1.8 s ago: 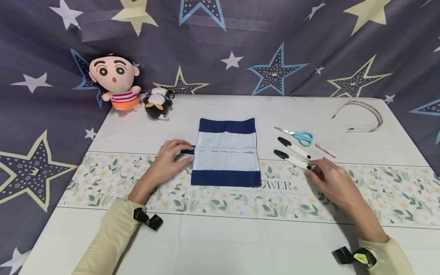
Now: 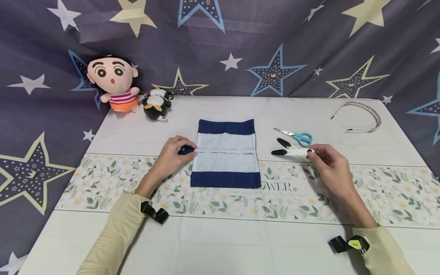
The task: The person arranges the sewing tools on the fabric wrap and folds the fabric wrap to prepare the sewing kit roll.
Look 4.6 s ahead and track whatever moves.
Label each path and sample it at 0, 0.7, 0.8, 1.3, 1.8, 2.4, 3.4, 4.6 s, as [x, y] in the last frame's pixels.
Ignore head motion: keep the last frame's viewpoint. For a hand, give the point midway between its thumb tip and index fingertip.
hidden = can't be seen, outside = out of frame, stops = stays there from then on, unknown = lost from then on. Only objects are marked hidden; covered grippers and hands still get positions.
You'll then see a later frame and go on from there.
white thread snips with black cap: [291, 153] [290, 145] [290, 145] [280, 140] [267, 138] [252, 136] [235, 135] [224, 144]
right hand: [305, 150] [303, 139] [302, 138] [292, 132] [278, 129] [262, 125] [240, 122] [223, 128]

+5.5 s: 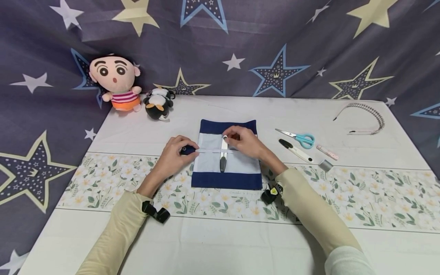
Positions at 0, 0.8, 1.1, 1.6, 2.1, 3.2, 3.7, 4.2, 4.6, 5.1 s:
white thread snips with black cap: [296, 150] [296, 150] [296, 150] [296, 150] [296, 150] [295, 150] [296, 148] [297, 144] [296, 141] [292, 136]
right hand: [220, 138] [231, 136] [249, 136] [282, 140] [302, 151] [305, 160] [307, 153] [307, 146] [306, 139] [304, 132]

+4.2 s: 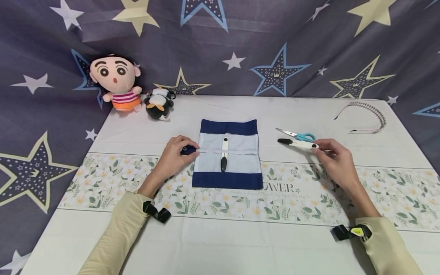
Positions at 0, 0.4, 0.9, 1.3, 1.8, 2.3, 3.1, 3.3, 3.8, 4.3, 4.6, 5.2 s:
white thread snips with black cap: [298, 144] [296, 140] [292, 136] [289, 134] [284, 133] [272, 129] [244, 130] [239, 131] [229, 132] [226, 133] [223, 133] [221, 134]
left hand: [196, 151] [195, 151] [195, 151] [195, 151] [196, 151] [196, 150] [198, 151] [202, 152] [208, 153] stops
right hand: [308, 145] [307, 138] [305, 131] [300, 128] [296, 125] [282, 120] [252, 120] [246, 120] [234, 120] [227, 119] [224, 118] [221, 120]

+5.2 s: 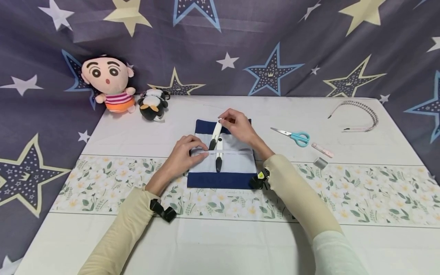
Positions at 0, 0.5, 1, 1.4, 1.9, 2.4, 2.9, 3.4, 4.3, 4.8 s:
white thread snips with black cap: [216, 134] [213, 141] [212, 145] [212, 149] [212, 153] stops
left hand: [204, 153] [203, 153] [203, 153] [203, 153] [203, 153] [203, 153] [203, 153] [194, 152] [189, 150] [189, 150]
right hand: [215, 120] [212, 125] [210, 130] [208, 133] [206, 141] [206, 141] [226, 130] [257, 127] [300, 132] [302, 135]

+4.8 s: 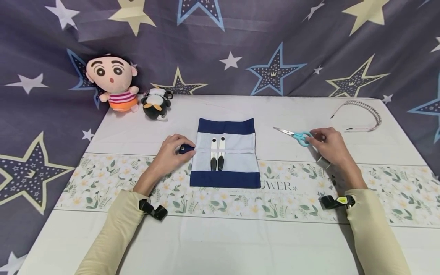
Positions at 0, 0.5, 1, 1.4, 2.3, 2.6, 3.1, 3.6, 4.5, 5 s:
turquoise-handled scissors: [294, 134] [294, 135] [294, 135] [293, 134] [291, 129] [293, 127] [288, 127] [278, 126] [254, 133] [248, 136]
right hand: [305, 135] [303, 136] [303, 135] [303, 132] [302, 122] [303, 120] [300, 118] [289, 117] [263, 121] [254, 120]

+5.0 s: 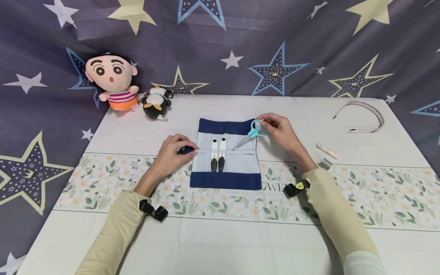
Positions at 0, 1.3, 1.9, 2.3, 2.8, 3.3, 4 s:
turquoise-handled scissors: [249, 137] [238, 140] [235, 144] [234, 147] [233, 149] stops
right hand: [256, 121] [233, 125] [229, 128] [227, 130] [226, 133] stops

